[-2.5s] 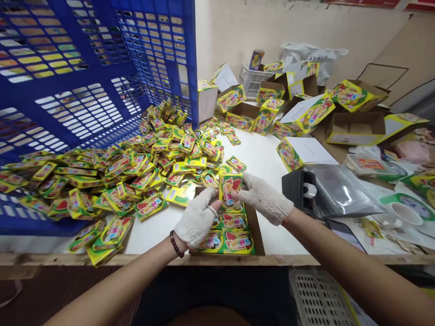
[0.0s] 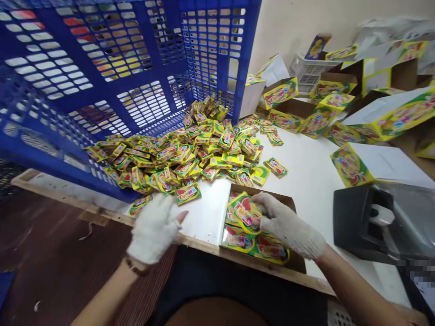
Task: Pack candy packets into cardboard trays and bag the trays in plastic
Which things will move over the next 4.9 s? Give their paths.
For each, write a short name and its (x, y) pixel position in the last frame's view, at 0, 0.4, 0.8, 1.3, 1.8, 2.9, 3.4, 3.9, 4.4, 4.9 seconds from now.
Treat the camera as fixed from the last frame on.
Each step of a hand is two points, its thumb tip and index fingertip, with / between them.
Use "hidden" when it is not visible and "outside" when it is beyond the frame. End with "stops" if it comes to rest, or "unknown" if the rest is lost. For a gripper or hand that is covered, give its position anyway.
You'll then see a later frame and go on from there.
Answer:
yellow-green candy packet: (246, 214) (235, 235) (240, 238) stops
yellow-green candy packet: hidden (180, 201) (230, 201) (254, 212) (237, 214) (237, 215) (237, 215) hidden hidden hidden
yellow-green candy packet: (188, 193) (188, 193) (200, 194) (216, 194) hidden (243, 199) (239, 198) stops
yellow-green candy packet: hidden hidden hidden hidden hidden hidden (191, 171) (254, 195) (266, 247) (270, 247)
left hand: (187, 212)/(180, 206) (181, 210)/(175, 203) (220, 219)/(218, 197) (217, 198)/(214, 189) unknown
right hand: (250, 216)/(246, 206) (236, 232)/(243, 235) (237, 206)/(233, 196) (254, 204)/(241, 187) (234, 206)/(233, 206) (251, 193)/(250, 194) (245, 204)/(239, 208) (262, 195)/(259, 176) (268, 240)/(262, 236) (268, 248)/(263, 246)

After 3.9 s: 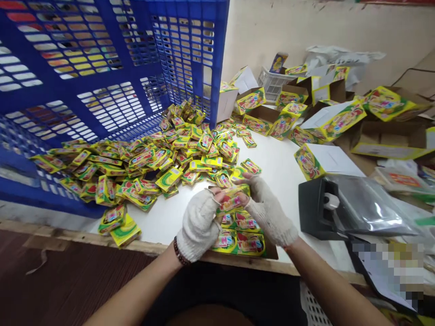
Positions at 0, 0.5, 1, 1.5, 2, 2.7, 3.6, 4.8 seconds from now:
yellow-green candy packet: (231, 197) (247, 245) (250, 244) (253, 244) (253, 244) (253, 244) (253, 244) hidden
yellow-green candy packet: hidden hidden (150, 191) (209, 203) (248, 221) (254, 221) (254, 221) hidden
yellow-green candy packet: hidden hidden (151, 210) (151, 210) (163, 217) (237, 204) (255, 202) hidden
yellow-green candy packet: (112, 219) (112, 219) (112, 219) (112, 219) (112, 219) (112, 219) (112, 219) (142, 203)
left hand: (220, 213)/(224, 193) (219, 234)/(214, 232) (149, 193)/(145, 189) (204, 215)/(199, 196) (158, 221)/(173, 209) (229, 212)/(231, 196) (247, 217)/(250, 207) (144, 223)/(156, 207)
right hand: (238, 196)/(236, 177) (248, 238)/(243, 235) (249, 246)/(244, 244) (248, 224)/(244, 224) (254, 214)/(250, 214) (244, 200)/(237, 190) (263, 197)/(259, 200) (228, 208)/(223, 205)

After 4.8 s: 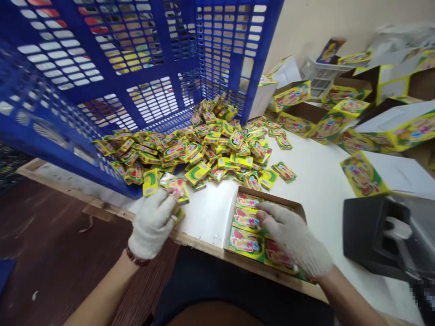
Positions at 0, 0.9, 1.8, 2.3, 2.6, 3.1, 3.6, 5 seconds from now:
yellow-green candy packet: (175, 192) (244, 240) (249, 240) stops
yellow-green candy packet: hidden (209, 196) (243, 215) (249, 217) stops
yellow-green candy packet: (162, 216) (162, 216) (168, 193) (259, 194) (246, 197) (255, 198) stops
yellow-green candy packet: hidden hidden hidden hidden (201, 171) (239, 188) (280, 245) (277, 254)
yellow-green candy packet: (185, 181) (185, 181) (185, 181) (185, 181) (185, 181) (185, 181) (185, 181) (201, 181)
left hand: (176, 211)/(187, 198) (208, 209)/(211, 188) (177, 195)/(173, 183) (216, 183)/(210, 169) (200, 178)/(196, 172) (234, 186)/(239, 190) (215, 181)/(213, 178) (205, 187)/(200, 171)
right hand: (261, 211)/(253, 207) (246, 227)/(245, 228) (240, 208)/(241, 207) (265, 191)/(262, 187) (250, 192)/(250, 194) (265, 189)/(259, 176) (288, 232)/(283, 238) (289, 212)/(284, 213)

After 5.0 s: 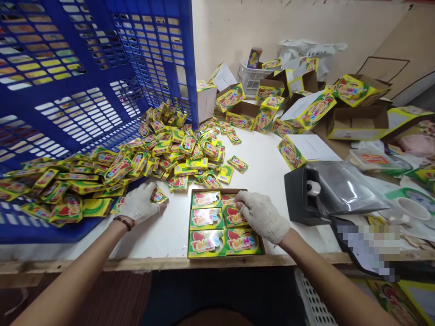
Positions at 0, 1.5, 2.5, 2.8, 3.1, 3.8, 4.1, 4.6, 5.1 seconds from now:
yellow-green candy packet: (158, 197) (231, 200) hidden hidden hidden hidden hidden hidden hidden
yellow-green candy packet: hidden (145, 205) (200, 202) (216, 229) (198, 243) stops
yellow-green candy packet: (179, 183) (179, 183) (179, 183) (179, 183) (179, 184) (202, 218) stops
yellow-green candy packet: hidden hidden hidden hidden hidden hidden (119, 177) (201, 190) (201, 200)
left hand: (164, 201)/(156, 186) (149, 207)/(152, 199) (205, 204)/(211, 196) (227, 247)/(222, 208) (189, 187)/(179, 183) (164, 195)/(156, 174) (127, 181)/(117, 168) (178, 184)/(176, 175) (136, 176)/(130, 172)
right hand: (240, 202)/(237, 204) (233, 212)/(229, 213) (237, 207)/(233, 205) (227, 212)/(218, 205) (215, 236)/(208, 230) (207, 203)/(202, 202) (206, 213)/(203, 212) (213, 192)/(208, 179) (209, 194)/(210, 198)

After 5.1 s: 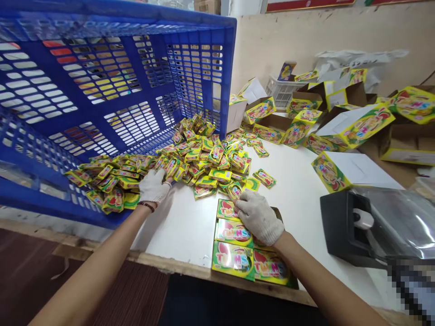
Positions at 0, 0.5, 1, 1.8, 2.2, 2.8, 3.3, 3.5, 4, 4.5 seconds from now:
yellow-green candy packet: (171, 169) (174, 169) (275, 242) (256, 260) (265, 264) stops
yellow-green candy packet: hidden hidden (208, 192) (207, 195) (209, 202) (257, 242) (265, 223) (255, 233) (263, 233) (263, 233)
yellow-green candy packet: hidden hidden hidden hidden hidden hidden (216, 177) (217, 176) (254, 204) (250, 212)
left hand: (170, 178)/(165, 173) (175, 175)/(168, 170) (235, 241)/(238, 212) (203, 200)/(200, 197) (204, 212)/(197, 198) (207, 189)/(208, 184) (214, 179)/(216, 177) (215, 178)/(216, 171) (250, 199)/(250, 194) (242, 213)/(241, 202)
right hand: (236, 206)/(237, 209) (223, 219)/(219, 199) (269, 230)/(261, 228) (259, 250)/(250, 232) (260, 236)/(252, 218) (257, 225)/(256, 235) (263, 215)/(260, 218) (253, 219)/(254, 225) (263, 199)/(256, 191) (257, 209)/(250, 203)

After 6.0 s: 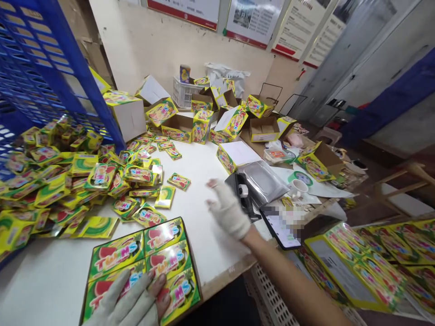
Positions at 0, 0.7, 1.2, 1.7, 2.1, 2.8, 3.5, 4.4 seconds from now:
clear plastic sheet: (264, 182) (261, 183) (225, 191) (165, 205) (148, 272) (149, 278) (146, 280) (144, 275)
right hand: (211, 201)/(205, 184) (267, 177)/(271, 171) unknown

